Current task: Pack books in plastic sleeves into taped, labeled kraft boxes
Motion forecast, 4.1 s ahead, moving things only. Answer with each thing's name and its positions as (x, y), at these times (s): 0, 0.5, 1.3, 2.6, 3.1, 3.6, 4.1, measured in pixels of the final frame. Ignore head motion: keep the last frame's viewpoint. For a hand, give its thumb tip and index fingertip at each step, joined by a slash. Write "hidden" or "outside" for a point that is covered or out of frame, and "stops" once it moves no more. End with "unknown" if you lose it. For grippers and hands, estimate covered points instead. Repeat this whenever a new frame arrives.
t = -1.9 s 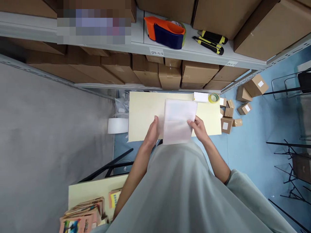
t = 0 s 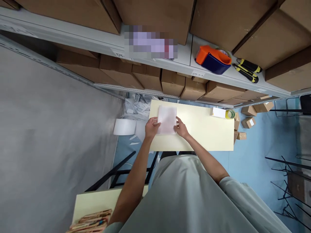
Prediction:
book in translucent plastic sleeve: (167, 120) (162, 116) (165, 118) stops
left hand: (161, 123)/(158, 119) (155, 120)/(155, 117) (146, 172)/(142, 163) outside outside outside outside
right hand: (175, 127)/(175, 117) (169, 123)/(168, 118) (177, 144)/(174, 138) outside outside outside outside

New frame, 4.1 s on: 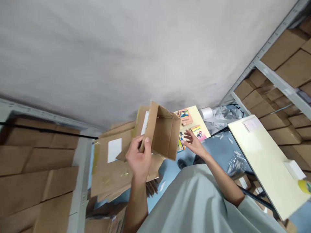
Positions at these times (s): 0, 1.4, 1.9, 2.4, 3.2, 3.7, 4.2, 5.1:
kraft box with white and blue label: (156, 131) hidden hidden (238, 145) (310, 148) (307, 144) (303, 143) outside
flattened kraft box with white label: hidden (170, 142) (170, 138) (163, 133) (163, 133) hidden hidden hidden
left hand: (147, 140)/(147, 139) (175, 144)/(170, 137) (170, 138)/(168, 136) (215, 136)/(212, 133) (291, 144)/(280, 141) (286, 138)/(278, 138) (282, 136)/(276, 136) (296, 136)/(291, 137)

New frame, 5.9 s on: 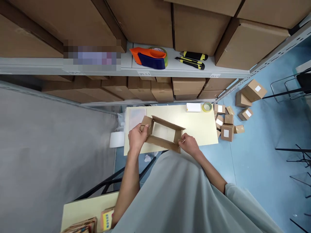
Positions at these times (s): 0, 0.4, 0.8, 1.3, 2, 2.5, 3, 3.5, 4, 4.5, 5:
kraft box with white and blue label: (164, 133) (174, 132) (176, 133) (175, 131) (175, 129) (175, 130) (176, 130) (175, 129) (176, 130) stops
left hand: (147, 126)/(146, 127) (154, 130)/(153, 133) (162, 135)/(162, 132) (171, 143)/(167, 130) (162, 131)/(158, 118) (162, 131)/(163, 127) (162, 129)/(163, 126) (162, 128)/(162, 126) (163, 129)/(161, 127) (165, 125)/(164, 123) (165, 126)/(164, 124)
right hand: (180, 141)/(182, 141) (195, 135)/(195, 135) (191, 135)/(192, 135) (184, 141)/(186, 133) (190, 132)/(192, 120) (189, 131)/(189, 127) (189, 129)/(191, 123) (190, 128)/(191, 126) (190, 129)/(192, 128) (192, 125)/(193, 125) (191, 127)/(191, 125)

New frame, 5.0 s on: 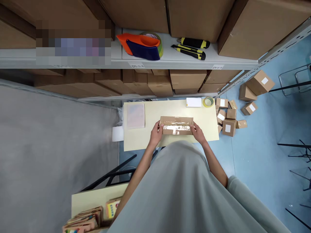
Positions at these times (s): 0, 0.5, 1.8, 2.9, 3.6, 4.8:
kraft box with white and blue label: (176, 126) (171, 122) (171, 125) (171, 126) (169, 129) (170, 125)
orange and blue tape dispenser: (140, 47) (140, 47) (140, 47) (140, 46) (168, 120) (172, 127)
left hand: (162, 124)/(162, 121) (154, 122)/(154, 119) (162, 126)/(164, 126) stops
right hand: (190, 125)/(190, 122) (188, 121)/(186, 117) (183, 117)/(189, 111) (140, 56)/(146, 50) (167, 126)/(171, 123) (173, 134)/(176, 131)

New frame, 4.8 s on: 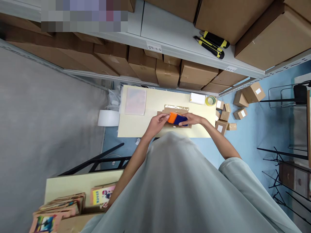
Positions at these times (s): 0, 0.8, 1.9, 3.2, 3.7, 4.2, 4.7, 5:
orange and blue tape dispenser: (178, 119) (176, 122) (179, 122) (181, 121) (182, 121) (193, 122) (208, 121) (207, 121)
left hand: (170, 116)/(170, 116) (164, 118)/(166, 118) (158, 119)/(159, 119) (174, 124)/(166, 111) (177, 126)/(170, 109) stops
right hand: (179, 125)/(181, 123) (176, 128)/(180, 126) (176, 130)/(183, 128) (176, 128)/(185, 126) (177, 127)/(184, 126) (190, 127)/(194, 126) (206, 126)/(213, 126) (205, 127)/(210, 126)

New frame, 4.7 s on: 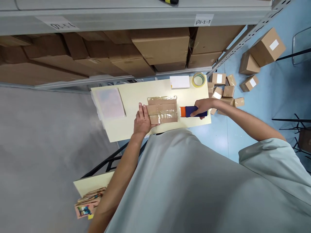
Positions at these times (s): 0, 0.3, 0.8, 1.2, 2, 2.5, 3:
orange and blue tape dispenser: (193, 111) (192, 111) (186, 110) (189, 104) outside outside outside
right hand: (188, 120)/(199, 118) (189, 120)/(197, 117) (185, 116)/(188, 115) (186, 110)/(189, 108) outside outside outside

